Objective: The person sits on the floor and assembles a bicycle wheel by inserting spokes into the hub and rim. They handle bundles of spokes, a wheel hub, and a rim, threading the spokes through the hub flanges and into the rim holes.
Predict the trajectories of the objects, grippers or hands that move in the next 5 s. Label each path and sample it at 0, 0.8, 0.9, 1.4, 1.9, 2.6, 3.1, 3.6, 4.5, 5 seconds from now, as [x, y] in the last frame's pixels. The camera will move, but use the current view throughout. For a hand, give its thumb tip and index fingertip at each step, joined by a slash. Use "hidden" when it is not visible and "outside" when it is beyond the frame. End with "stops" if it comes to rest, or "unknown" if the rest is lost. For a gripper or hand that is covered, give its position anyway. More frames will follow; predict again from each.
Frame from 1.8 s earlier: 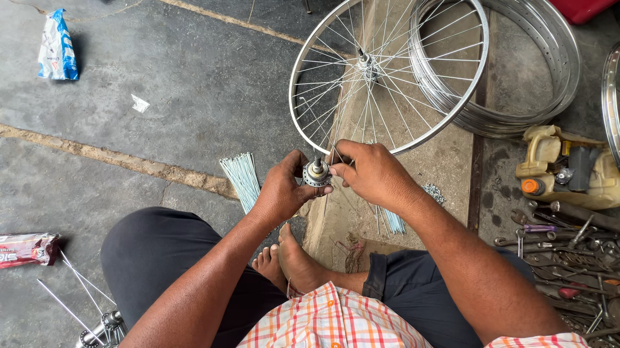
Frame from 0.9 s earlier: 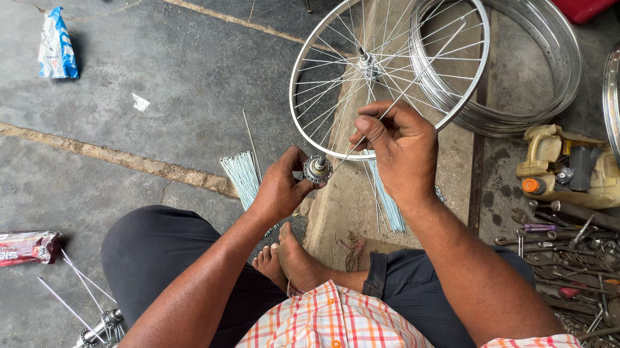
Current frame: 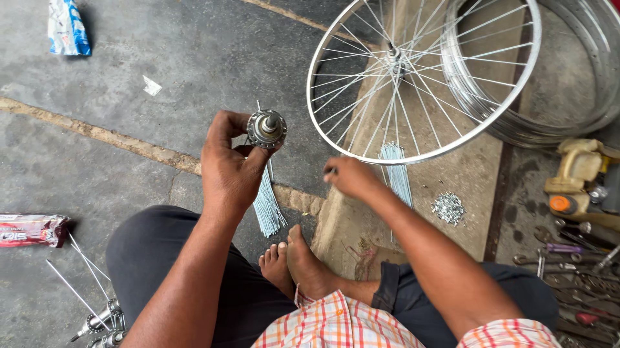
silver wheel hub: [266, 129] [248, 128] [251, 128] [279, 133] [319, 152] [324, 156] [320, 158] [319, 156] [322, 158] [330, 159]
single steel spoke: [263, 145] [268, 128] [269, 130] [335, 144] [459, 79] [324, 169] hidden hidden hidden hidden
small bunch of steel spokes: hidden hidden hidden hidden hidden hidden hidden [403, 188] [447, 186] [410, 174]
left hand: [277, 140]/[254, 132] [256, 135]/[238, 133] [259, 134]/[241, 131] [286, 143]/[271, 135] [322, 166]/[310, 150] [322, 169]/[311, 154] [317, 170]/[300, 164] [318, 170]/[302, 163] [322, 172]/[305, 166] [321, 173]/[309, 169]
right hand: [323, 177]/[326, 172] [301, 175]/[298, 165] [298, 174]/[299, 163] [321, 175]/[315, 177] [348, 149]/[348, 144] [340, 168]/[351, 157] [388, 190]/[406, 181] [401, 190]/[406, 187] [437, 189]/[439, 181] [398, 179]/[397, 174]

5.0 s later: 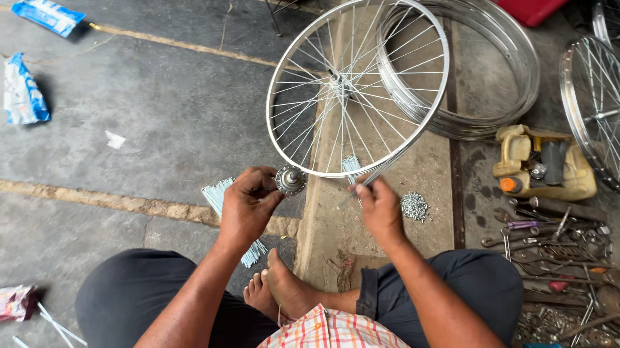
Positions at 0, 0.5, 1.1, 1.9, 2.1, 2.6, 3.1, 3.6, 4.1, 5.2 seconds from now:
silver wheel hub: [291, 179] [287, 177] [289, 175] [289, 175] [292, 176] [294, 177] [286, 179] [290, 180] [286, 185] [264, 125]
small bunch of steel spokes: [368, 181] [396, 147] [290, 175] [368, 122] [343, 129] [309, 189] [394, 190] [372, 207] hidden hidden
left hand: [284, 193]/[272, 191] [283, 191]/[272, 190] [285, 191]/[273, 189] [287, 191]/[273, 192] [287, 191]/[275, 191] [288, 192]/[276, 193] [281, 194]/[270, 191] [284, 195]/[276, 191] [276, 190]/[275, 185] [307, 189]/[261, 132]
right hand: [358, 187]/[357, 183] [351, 162]/[353, 152] [315, 197]/[317, 191] [323, 155]/[320, 152] [307, 160]/[304, 165] [304, 189]/[303, 118] [387, 189]/[387, 181] [362, 201]/[364, 196] [301, 189]/[305, 178] [298, 103]/[284, 100]

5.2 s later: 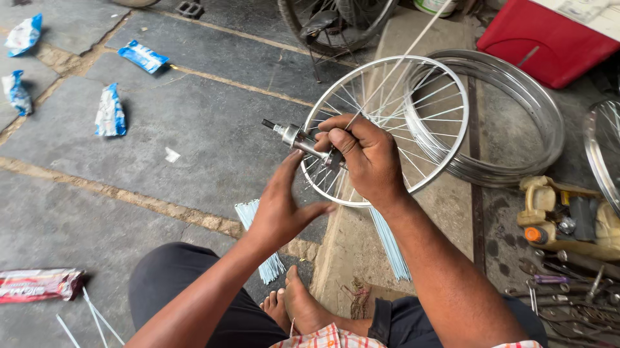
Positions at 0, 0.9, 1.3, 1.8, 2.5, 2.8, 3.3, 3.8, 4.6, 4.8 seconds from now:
silver wheel hub: [305, 145] [160, 268] outside outside outside hidden hidden hidden hidden hidden
handful of pale blue spokes: hidden hidden hidden hidden hidden hidden hidden [256, 226] [238, 218] [249, 215]
left hand: [332, 205]/[299, 153] [139, 317]/[141, 311] outside outside outside [169, 237]/[162, 237] [284, 214]/[258, 210] [269, 236]/[243, 238] [241, 222]/[229, 225] [244, 209]/[240, 213]
right hand: [334, 130]/[323, 128] [237, 181]/[228, 177] [239, 205]/[233, 202] [322, 220]/[318, 216] [360, 258]/[357, 250] [385, 239]/[394, 233] [379, 247]/[390, 234] stops

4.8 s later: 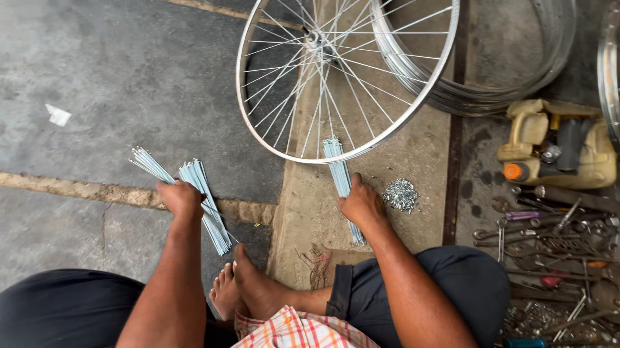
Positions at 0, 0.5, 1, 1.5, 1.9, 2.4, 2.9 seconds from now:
laced silver bicycle wheel: [342, 53] [342, 53] [342, 53] [342, 53] [340, 55] [282, 10] outside
handful of pale blue spokes: [177, 189] [323, 238] [350, 191] [348, 183] [356, 182] stops
left hand: [177, 174]/[174, 179] [320, 212]/[323, 213] [337, 190]/[336, 201] [355, 172]/[354, 151] [382, 130]/[379, 101] [311, 30]/[288, 30] unknown
right hand: [342, 199]/[356, 182] [329, 230]/[328, 222] [352, 230]/[360, 213] [351, 191]/[355, 191] [345, 202]/[354, 190] [330, 184]/[339, 169] [619, 253]/outside

